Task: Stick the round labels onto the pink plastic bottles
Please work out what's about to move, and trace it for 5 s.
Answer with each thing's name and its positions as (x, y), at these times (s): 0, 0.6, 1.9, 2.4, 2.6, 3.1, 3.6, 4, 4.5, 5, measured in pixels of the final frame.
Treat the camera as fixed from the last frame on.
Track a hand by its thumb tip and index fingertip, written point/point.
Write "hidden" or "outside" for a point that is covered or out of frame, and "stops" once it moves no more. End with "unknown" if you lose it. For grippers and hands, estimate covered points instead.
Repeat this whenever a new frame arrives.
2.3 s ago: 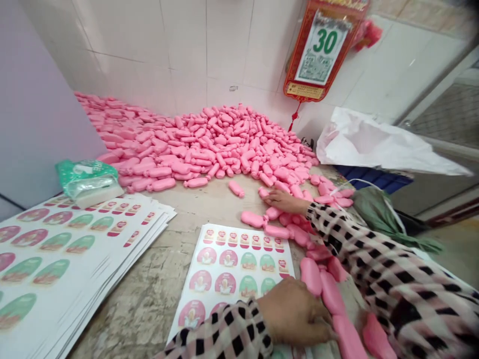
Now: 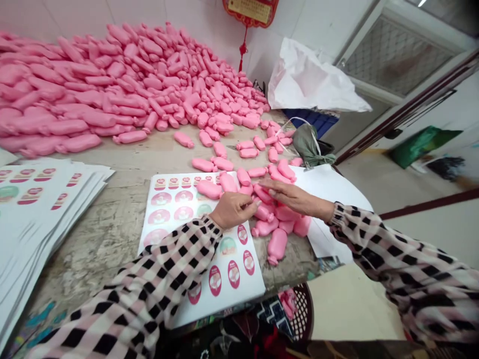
small pink plastic bottle: hidden hidden outside outside (117, 349) (121, 342) (124, 341) stops
left hand: (258, 204)/(246, 213) (260, 222)/(260, 212) outside/(161, 343) (125, 358)/(103, 344) (130, 348)/(120, 339) (136, 343)/(128, 331) stops
right hand: (272, 194)/(257, 184) (326, 295)/(298, 272) (231, 304)/(220, 280) (169, 296)/(173, 288) (160, 296)/(167, 286) (160, 296)/(168, 287) (161, 297)/(167, 289) (161, 295)/(167, 288) (161, 298)/(167, 291) (159, 303)/(167, 296)

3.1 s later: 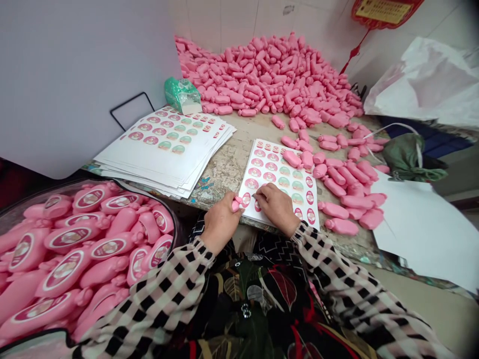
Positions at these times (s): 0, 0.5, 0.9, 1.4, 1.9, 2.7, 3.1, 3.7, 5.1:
small pink plastic bottle: (235, 205) (236, 206) (237, 206) (237, 207) (238, 206) (238, 206) (243, 211) hidden (247, 220)
oval pink label: (246, 199) (246, 199) (246, 199) (246, 199) (246, 199) (246, 199) (246, 199) (246, 199) (258, 219)
left hand: (241, 210)/(238, 204) (241, 210)/(238, 202) (241, 211)/(239, 203) (241, 210)/(239, 203) (241, 210)/(239, 203) (242, 210)/(239, 204) (246, 215)/(246, 206) (252, 226)/(258, 207) (240, 196)/(257, 205)
right hand: (257, 196)/(257, 197) (257, 196)/(257, 197) (257, 196)/(257, 196) (257, 197)/(258, 197) (255, 198)/(257, 200) (256, 197)/(257, 199) (257, 197)/(257, 201) (253, 196)/(257, 200) (272, 215)/(275, 217)

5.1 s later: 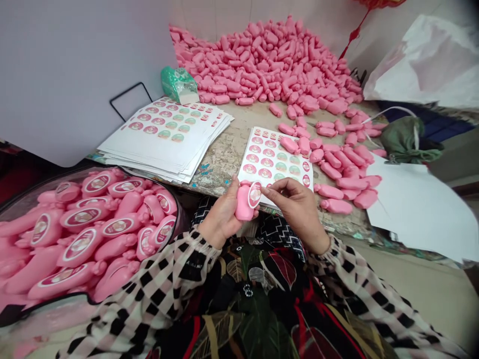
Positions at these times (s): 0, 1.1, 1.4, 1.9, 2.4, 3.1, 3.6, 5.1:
small pink plastic bottle: (245, 201) (249, 208) (255, 208) (307, 223) (339, 281) hidden hidden hidden
small pink plastic bottle: (337, 206) (337, 206) (337, 206) (337, 206) (337, 206) (337, 206) (333, 203) (250, 191)
oval pink label: (254, 195) (253, 206) (260, 206) (325, 222) hidden hidden hidden hidden
left hand: (237, 176)/(254, 185) (256, 187)/(264, 186) (272, 217)/(271, 192) (343, 234)/(331, 207) (336, 242)/(327, 231) (330, 258)/(318, 245) (321, 280)/(311, 254) (257, 193)/(255, 189)
right hand: (267, 190)/(271, 193) (261, 199)/(264, 202) (280, 195)/(281, 195) (333, 216)/(321, 215) (352, 280)/(350, 277) (344, 269)/(335, 263) (348, 221)/(340, 208) (277, 184)/(275, 185)

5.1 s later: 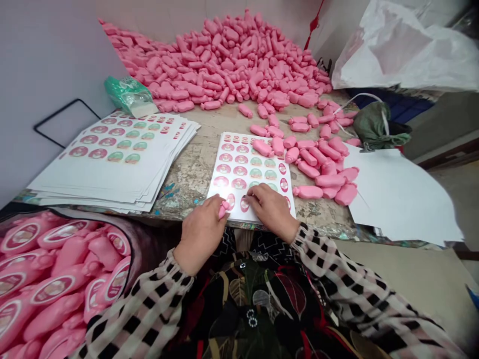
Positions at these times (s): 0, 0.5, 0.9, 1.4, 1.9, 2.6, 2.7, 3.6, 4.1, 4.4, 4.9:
small pink plastic bottle: (223, 208) (222, 208) (223, 209) (231, 224) (230, 226) (247, 211) (251, 212) (254, 215) (255, 215) stops
oval pink label: (230, 201) (230, 201) (230, 201) (231, 202) (231, 196) (255, 214) (257, 216) (255, 218) (256, 218) (259, 221) (260, 220)
left hand: (227, 212)/(226, 207) (224, 211)/(222, 202) (224, 212)/(223, 199) (228, 229)/(236, 204) (227, 229)/(238, 206) (239, 184)/(261, 192) (244, 184)/(265, 193) (249, 188)/(269, 194) (252, 189)/(269, 195) (268, 210)/(271, 200) (272, 215)/(273, 203)
right hand: (250, 197)/(249, 197) (240, 195)/(241, 196) (240, 198)/(240, 200) (236, 196)/(241, 201) (238, 191)/(242, 195) (266, 208)/(269, 210) (267, 210)/(270, 212) (265, 212)/(267, 215) (266, 212)/(268, 215) (268, 214)/(271, 217) (270, 213)/(271, 216)

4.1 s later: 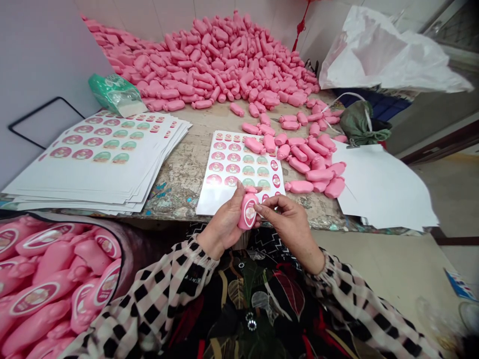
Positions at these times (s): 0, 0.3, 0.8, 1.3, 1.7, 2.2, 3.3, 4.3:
small pink plastic bottle: (249, 210) (250, 212) (252, 212) (253, 211) (267, 218) (318, 235) hidden hidden
small pink plastic bottle: (300, 186) (300, 186) (300, 186) (300, 186) (300, 186) (300, 186) (293, 183) (227, 203)
oval pink label: (250, 212) (253, 216) (254, 214) (255, 212) (269, 221) hidden hidden hidden
left hand: (245, 184)/(262, 190) (261, 204)/(263, 195) (265, 208)/(266, 198) (270, 226)/(265, 203) (290, 244)/(274, 206) (295, 254)/(288, 219) (275, 222)/(274, 204) (229, 209)/(225, 205)
right hand: (259, 206)/(261, 209) (261, 208)/(264, 211) (263, 207)/(265, 211) (269, 208)/(271, 205) (269, 215)/(266, 215) (317, 236)/(315, 227) (294, 193)/(293, 179) (248, 194)/(249, 195)

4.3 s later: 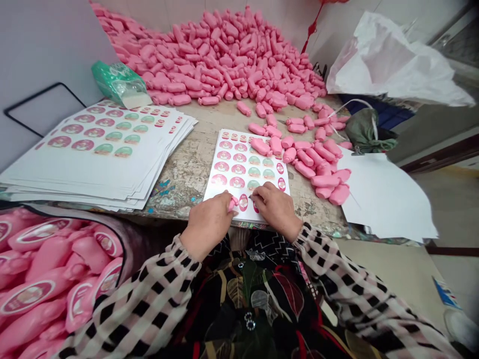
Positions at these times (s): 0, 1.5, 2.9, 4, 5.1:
small pink plastic bottle: (232, 204) (235, 204) (245, 208) (247, 208) (272, 217)
oval pink label: (243, 202) (243, 202) (246, 209) (248, 208) (273, 221)
left hand: (235, 211)/(230, 207) (239, 213)/(239, 191) (235, 178)/(257, 191) (239, 180)/(259, 190) (282, 248)/(275, 199)
right hand: (254, 197)/(255, 198) (248, 199)/(253, 205) (255, 207)/(259, 211) (255, 207)/(261, 211) (271, 224)/(269, 218)

